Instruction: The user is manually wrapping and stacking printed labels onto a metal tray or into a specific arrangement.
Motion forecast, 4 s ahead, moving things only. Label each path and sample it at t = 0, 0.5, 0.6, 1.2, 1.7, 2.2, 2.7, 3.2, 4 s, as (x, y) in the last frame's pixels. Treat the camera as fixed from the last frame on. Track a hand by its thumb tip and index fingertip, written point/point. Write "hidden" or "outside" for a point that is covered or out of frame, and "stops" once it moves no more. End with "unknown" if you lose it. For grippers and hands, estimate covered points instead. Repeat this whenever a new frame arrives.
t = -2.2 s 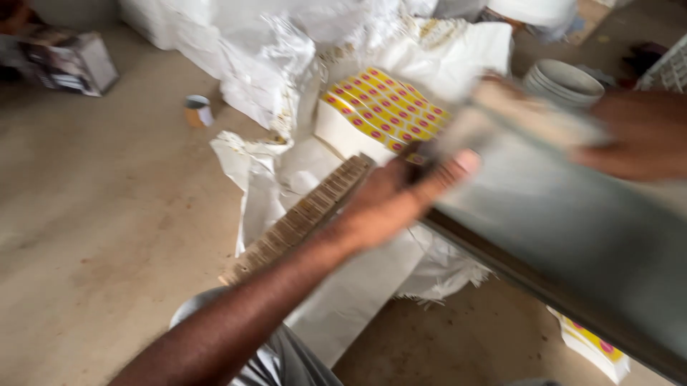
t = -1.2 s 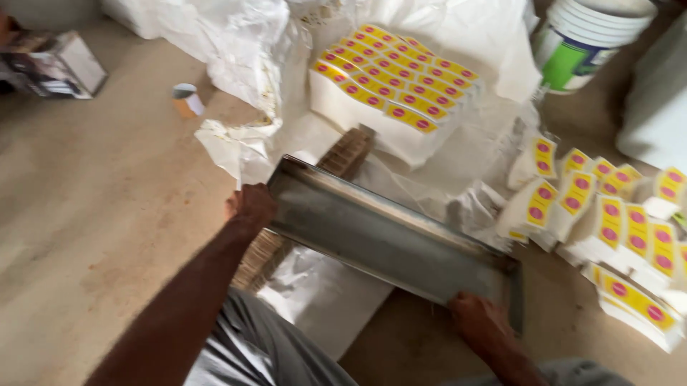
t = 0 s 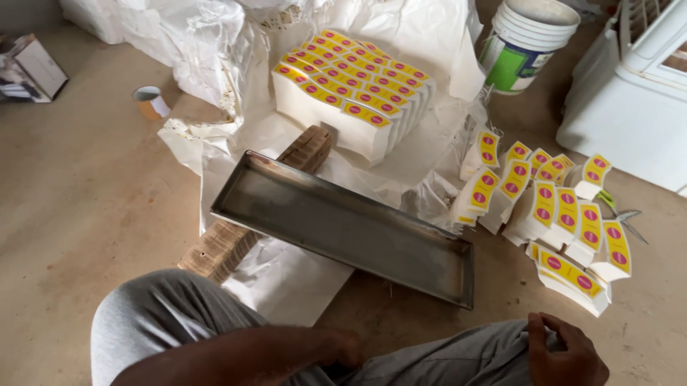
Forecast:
stack of yellow printed labels: (569, 279) (569, 279) (569, 279) (569, 279) (575, 305) (578, 303) (595, 310) (613, 368) outside
left hand: (391, 381)/outside (364, 283)/(362, 287) (357, 271)/(354, 272) (533, 287)/(506, 286) (557, 284)/(531, 277) (554, 289)/(529, 282) (563, 288)/(547, 280) (582, 372)/(590, 316) outside/(592, 347)
right hand: (532, 315)/(540, 320) (625, 319)/(622, 331) (622, 314)/(623, 342) (590, 316)/(625, 303) (613, 301)/(613, 333) (600, 300)/(603, 320) (618, 312)/(625, 310) outside/(669, 377) outside

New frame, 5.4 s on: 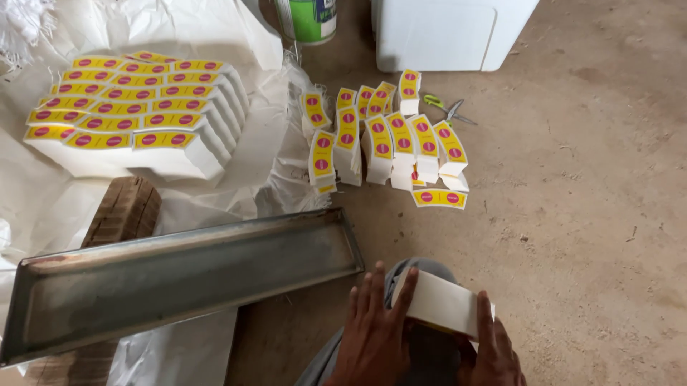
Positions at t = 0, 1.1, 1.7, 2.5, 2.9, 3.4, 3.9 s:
stack of yellow printed labels: (443, 305) (441, 298) (436, 307) (435, 300) (333, 240) (294, 230) (330, 240)
left hand: (411, 320)/(408, 270) (421, 327)/(411, 263) (418, 323)/(407, 267) (415, 326)/(388, 254) (323, 272)/(290, 236) (276, 267)/(239, 241) (331, 285)/(303, 248)
right hand: (455, 337)/(482, 294) (431, 327)/(478, 282) (439, 329)/(478, 285) (444, 327)/(476, 281) (345, 267)/(351, 238) (301, 215)/(296, 239) (306, 228)/(330, 234)

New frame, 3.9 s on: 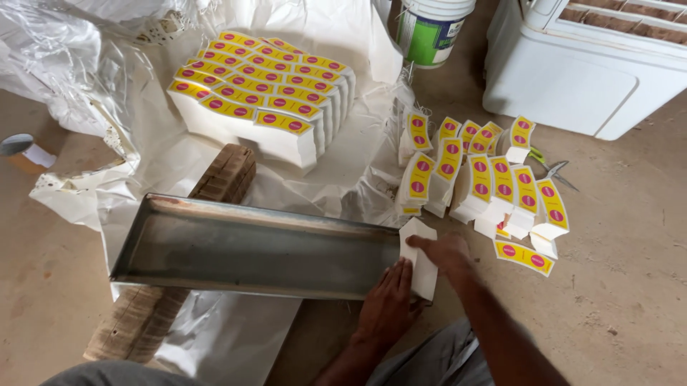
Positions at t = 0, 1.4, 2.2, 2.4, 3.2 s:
stack of yellow printed labels: (419, 258) (411, 274) stops
left hand: (422, 302)/(407, 258) (438, 251)/(431, 227) (418, 233)/(426, 225) (419, 228)/(427, 227) (337, 229)/(329, 222)
right hand: (410, 240)/(425, 253) (432, 264)/(431, 271) (439, 269)/(436, 274) (440, 272)/(436, 274) (402, 268)/(423, 266)

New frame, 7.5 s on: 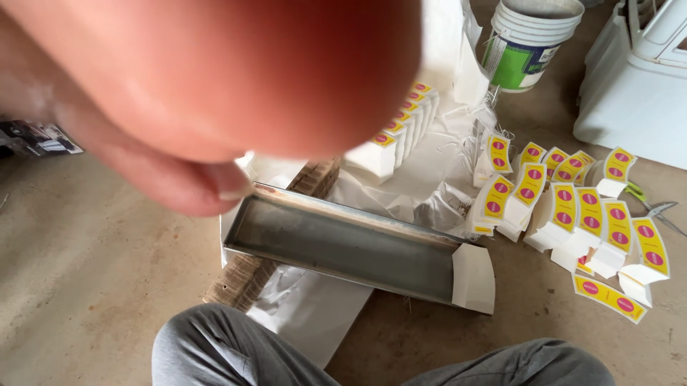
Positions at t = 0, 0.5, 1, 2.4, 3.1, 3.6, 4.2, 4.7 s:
single yellow printed label: (609, 297) (609, 297) (609, 297) (606, 271) (569, 239) (644, 234) hidden hidden
stack of yellow printed labels: (648, 249) (648, 249) (648, 249) (648, 249) (648, 249) (648, 249) (635, 230) (656, 233)
left hand: (243, 137)/(244, 117) (250, 96)/(245, 55) (340, 348)/(332, 282) (522, 277)/(511, 268) (541, 237)/(532, 239) (514, 252)/(506, 246) stops
right hand: (645, 290)/(637, 288) (601, 301)/(596, 299) (598, 312)/(599, 314) (598, 290)/(592, 260) (582, 240)/(579, 239) (640, 228)/(652, 240) (627, 221)/(633, 238) (655, 225)/(658, 235)

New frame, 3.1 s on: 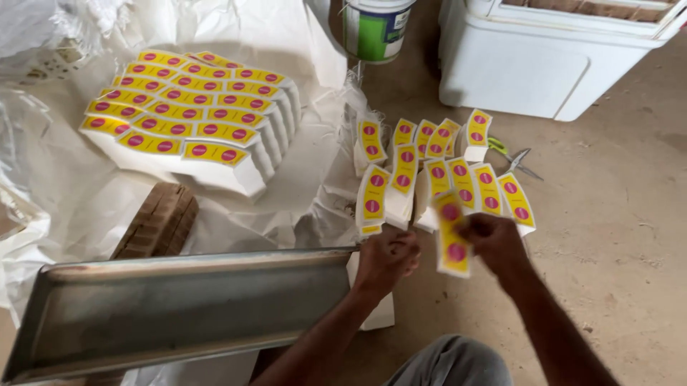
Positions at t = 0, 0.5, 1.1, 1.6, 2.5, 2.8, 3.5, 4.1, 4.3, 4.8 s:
single yellow printed label: (452, 234) (518, 199) hidden hidden hidden hidden hidden hidden hidden hidden
stack of yellow printed labels: (516, 204) (516, 204) (510, 198) (526, 199) outside outside outside outside stops
left hand: (420, 247)/(414, 248) (401, 266)/(393, 257) (400, 267)/(393, 259) (398, 273)/(390, 259) outside outside outside outside outside/(489, 385) outside/(485, 377)
right hand: (463, 232)/(462, 230) (514, 194)/(526, 203) (502, 191)/(510, 206) (524, 192)/(529, 200) outside outside outside outside outside outside

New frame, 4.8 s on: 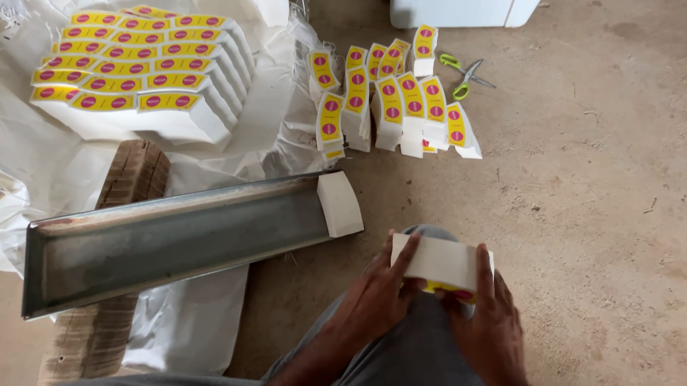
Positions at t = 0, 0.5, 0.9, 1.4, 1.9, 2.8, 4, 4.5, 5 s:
stack of yellow printed labels: (441, 265) (440, 270) (439, 274) (440, 269) (312, 223) (304, 210) (316, 226) (315, 224) (310, 222)
left hand: (423, 294)/(416, 236) (414, 307)/(416, 238) (417, 306)/(411, 235) (424, 287)/(399, 225) (312, 240)/(273, 209) (315, 250)/(287, 211) (338, 187)/(319, 165) (341, 204)/(325, 174) (322, 186)/(308, 186)
right hand: (441, 299)/(490, 249) (438, 299)/(491, 254) (431, 295)/(488, 250) (447, 291)/(490, 251) (331, 277)/(342, 244) (292, 205)/(322, 203) (346, 215)/(361, 214) (350, 215)/(361, 229) (353, 209)/(362, 225)

